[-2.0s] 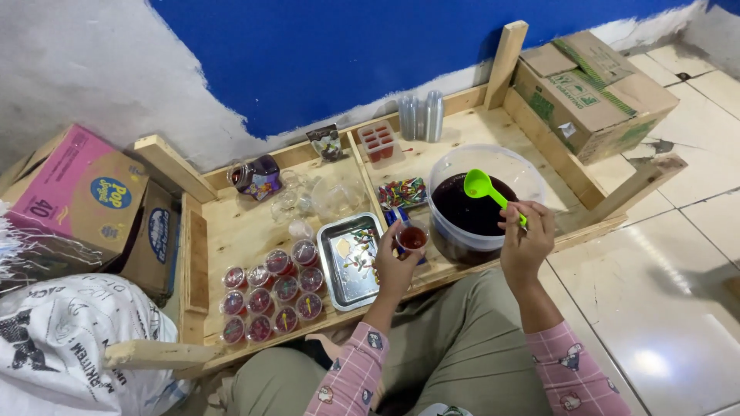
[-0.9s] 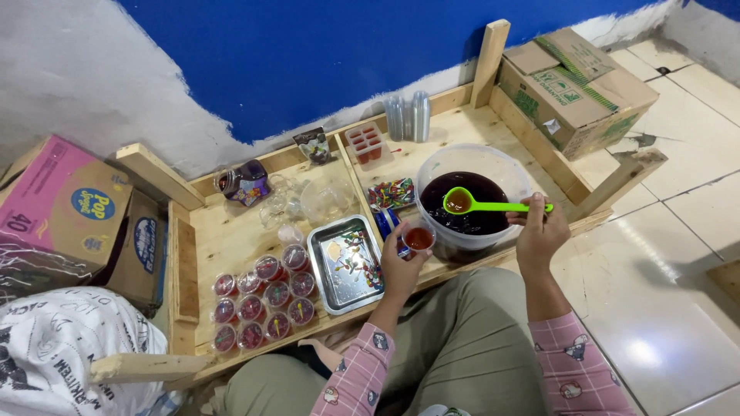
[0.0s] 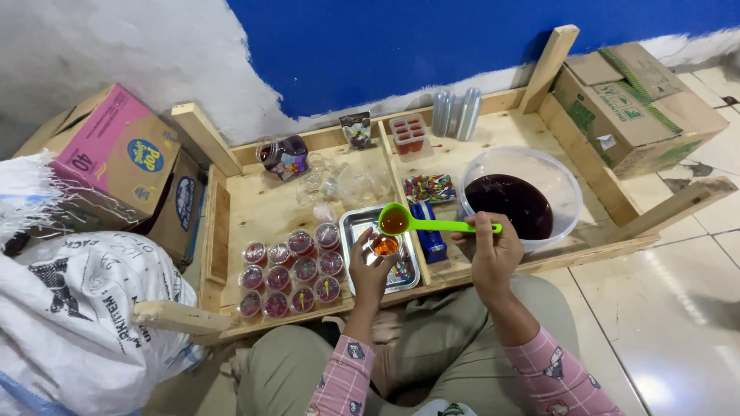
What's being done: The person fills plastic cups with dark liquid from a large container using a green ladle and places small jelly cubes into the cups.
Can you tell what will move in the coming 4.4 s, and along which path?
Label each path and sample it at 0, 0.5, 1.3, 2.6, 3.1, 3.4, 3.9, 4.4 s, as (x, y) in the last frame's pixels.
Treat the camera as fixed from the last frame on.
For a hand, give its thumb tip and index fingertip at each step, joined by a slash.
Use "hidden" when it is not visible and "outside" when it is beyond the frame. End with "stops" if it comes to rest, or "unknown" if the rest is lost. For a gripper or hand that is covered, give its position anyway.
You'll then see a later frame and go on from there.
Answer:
green plastic ladle: (422, 224) (394, 229) (385, 237) (534, 207) (525, 220) (530, 215) (535, 216) (548, 208)
small clear plastic cup: (384, 246) (367, 249) (367, 248) (452, 238) (467, 240) stops
left hand: (402, 256)/(372, 229) (385, 262)/(353, 234) (385, 261)/(354, 234) (467, 252)/(444, 219) (481, 255)/(457, 222) stops
right hand: (486, 214)/(470, 223) (448, 226)/(434, 235) (413, 280)/(411, 274) (559, 213)/(552, 217) (561, 213)/(552, 220) (576, 209)/(563, 216) (581, 209)/(568, 215) (596, 207)/(583, 215)

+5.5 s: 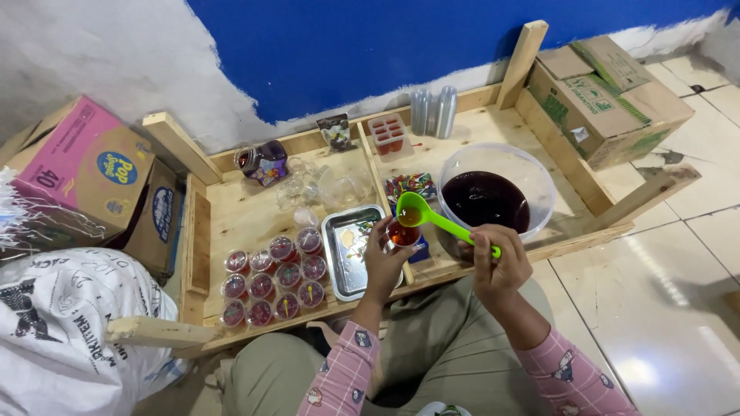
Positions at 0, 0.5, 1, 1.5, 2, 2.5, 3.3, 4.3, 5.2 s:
green plastic ladle: (435, 218) (420, 214) (399, 219) (384, 201) (351, 228) (346, 237) (347, 236) (351, 241) (351, 245)
small clear plastic cup: (402, 233) (394, 233) (385, 230) (359, 244) (349, 263) (350, 269) (357, 274) stops
left hand: (420, 250)/(393, 218) (411, 248)/(382, 216) (400, 244)/(367, 212) (373, 254)/(344, 226) (361, 271)/(333, 250) (360, 273)/(336, 253) (361, 276)/(345, 258) (359, 273)/(338, 245) (324, 190)/(319, 190)
right hand: (480, 232)/(473, 240) (459, 248)/(455, 249) (422, 280)/(423, 273) (453, 208)/(436, 213) (379, 235)/(378, 229) (372, 258)/(362, 246) (365, 267)/(361, 263) (366, 255)/(362, 250) (340, 204)/(333, 199)

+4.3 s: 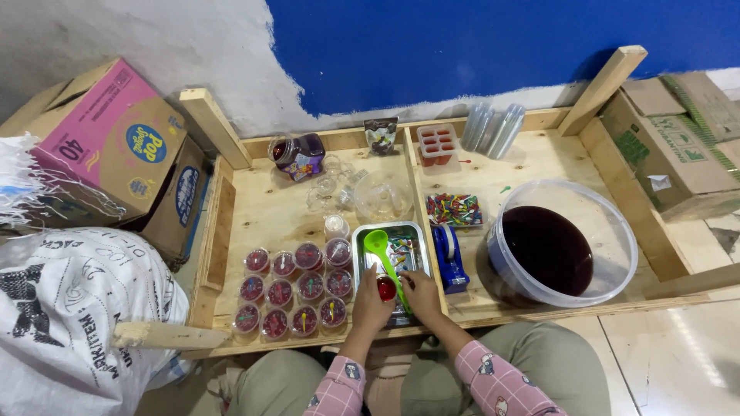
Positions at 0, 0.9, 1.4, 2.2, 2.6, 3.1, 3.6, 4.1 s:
clear plastic cup lid: hidden (372, 213) (368, 210) (382, 290) stops
left hand: (393, 301)/(374, 265) (366, 199)/(358, 197) (363, 197)/(357, 196) (372, 283)/(371, 277) (376, 298)/(371, 289) stops
right hand: (403, 281)/(399, 274) (380, 217)/(373, 210) (370, 218)/(365, 206) (390, 285)/(388, 271) (393, 292)/(394, 282) stops

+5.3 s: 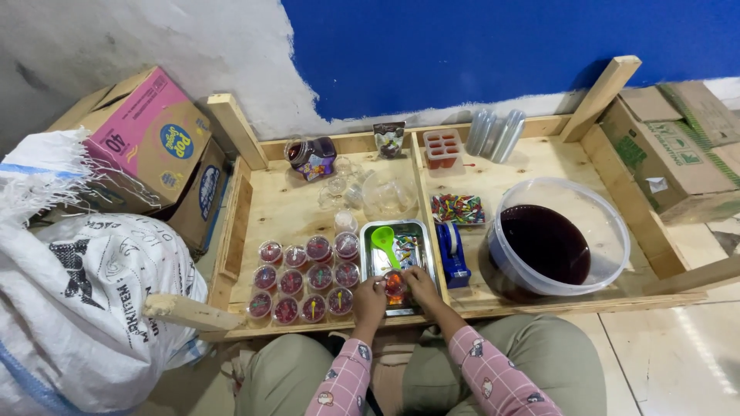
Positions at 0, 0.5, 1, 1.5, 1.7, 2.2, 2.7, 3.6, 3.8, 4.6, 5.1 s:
small clear plastic cup: (393, 284) (396, 279) (400, 280) (403, 283) (400, 282) (400, 270) (398, 267) (397, 255) (398, 248) (390, 268) (386, 278)
clear plastic cup lid: (393, 281) (397, 276) (400, 277) (404, 280) (401, 280) (402, 270) (400, 268) (398, 257) (400, 250) (392, 267) (388, 276)
left hand: (383, 284)/(383, 281) (384, 272)/(384, 272) (387, 270)/(385, 271) (392, 271)/(390, 270) (391, 270)/(388, 270) (397, 258)/(397, 262) (391, 261)/(391, 264) (388, 248)/(389, 253) (390, 237)/(386, 242) (384, 250)/(380, 258) (381, 257)/(380, 265)
right hand: (401, 273)/(399, 280) (404, 264)/(407, 273) (405, 259)/(404, 266) (404, 259)/(405, 272) (403, 259)/(405, 271) (405, 255)/(414, 268) (401, 255)/(408, 268) (401, 242)/(407, 252) (406, 235)/(410, 246) (393, 248)/(398, 261) (391, 256)/(397, 267)

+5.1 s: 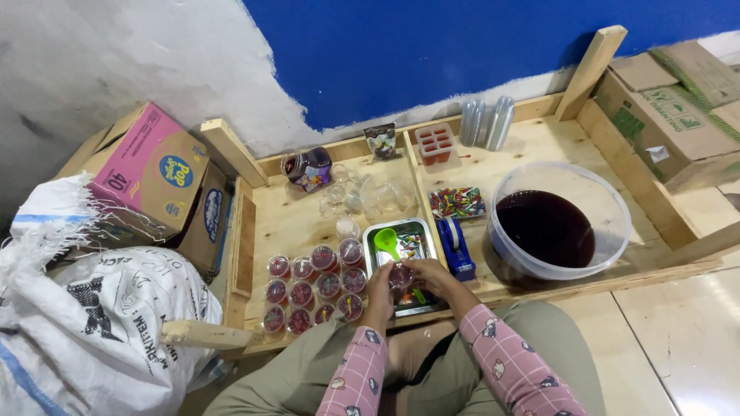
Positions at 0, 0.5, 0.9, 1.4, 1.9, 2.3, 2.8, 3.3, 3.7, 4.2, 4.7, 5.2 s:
left hand: (389, 259)/(390, 266) (388, 267)/(392, 268) (384, 267)/(395, 271) (394, 272)/(399, 278) (386, 268)/(394, 273) (390, 269)/(393, 269) (391, 268)/(393, 270) (393, 272)/(388, 265) (394, 273)/(390, 265) stops
right hand: (400, 256)/(408, 266) (403, 262)/(402, 267) (406, 263)/(405, 267) (407, 266)/(406, 268) (404, 279)/(402, 269) (403, 278)/(402, 268) (406, 266)/(403, 268) (411, 261)/(410, 257) (414, 262)/(410, 260) (413, 259)/(411, 264) stops

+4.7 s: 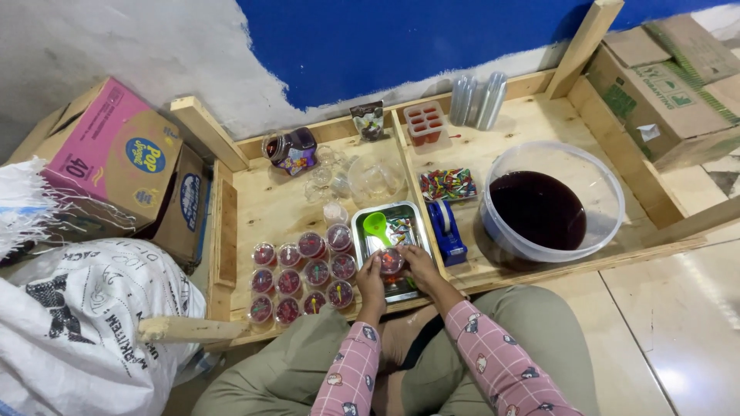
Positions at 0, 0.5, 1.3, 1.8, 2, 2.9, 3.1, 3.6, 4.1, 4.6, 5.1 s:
left hand: (380, 257)/(380, 249) (381, 259)/(382, 252) (386, 259)/(386, 253) (377, 263)/(373, 256) (377, 263)/(373, 252) (390, 271)/(379, 256) (390, 273)/(379, 258) (394, 269)/(385, 254) (417, 271)/(417, 274) (419, 268)/(414, 264) (399, 271)/(396, 256)
right hand: (398, 243)/(398, 248) (396, 243)/(398, 252) (391, 246)/(400, 257) (397, 255)/(395, 259) (397, 258)/(395, 260) (399, 276)/(394, 254) (399, 276)/(393, 256) (412, 260)/(409, 245) (419, 264)/(423, 265) (418, 259)/(421, 263) (406, 260)/(405, 259)

